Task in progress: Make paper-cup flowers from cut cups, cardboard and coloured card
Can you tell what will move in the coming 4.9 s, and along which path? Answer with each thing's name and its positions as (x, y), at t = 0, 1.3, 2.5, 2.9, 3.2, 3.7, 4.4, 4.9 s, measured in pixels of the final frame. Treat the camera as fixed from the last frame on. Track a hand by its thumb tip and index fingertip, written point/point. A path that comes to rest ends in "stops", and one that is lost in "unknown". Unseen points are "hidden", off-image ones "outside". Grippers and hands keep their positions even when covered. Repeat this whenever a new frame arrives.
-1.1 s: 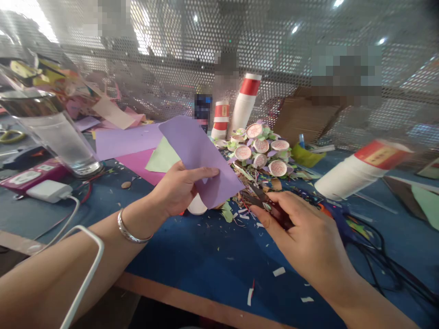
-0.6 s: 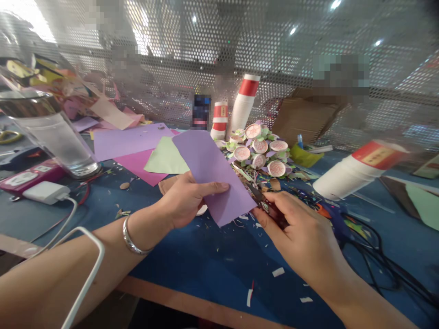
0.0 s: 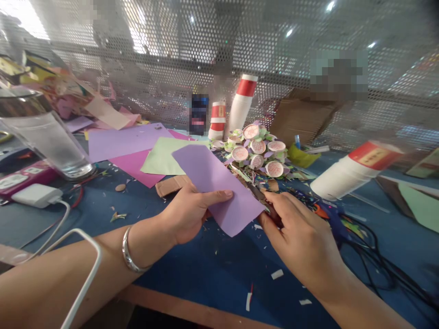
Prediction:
purple card sheet: (218, 188) (211, 179) (218, 189) (227, 202) (232, 214) (233, 212) (214, 182) (201, 167)
dark red-handled scissors: (264, 202) (255, 201) (256, 202) (262, 200) (263, 203) (275, 204) (260, 211) (250, 211)
left hand: (238, 191)/(231, 184) (221, 186)/(220, 184) (220, 181)/(219, 176) (231, 199)/(232, 194) (232, 210)/(242, 207) (236, 209)/(239, 205) (236, 187)/(227, 179) (219, 173)/(213, 165)
right hand: (263, 207)/(259, 195) (256, 212)/(250, 224) (255, 209)/(262, 231) (253, 209)/(251, 215) (252, 210)/(250, 213) (252, 210)/(254, 212) (263, 204)/(254, 208) (254, 211)/(252, 223)

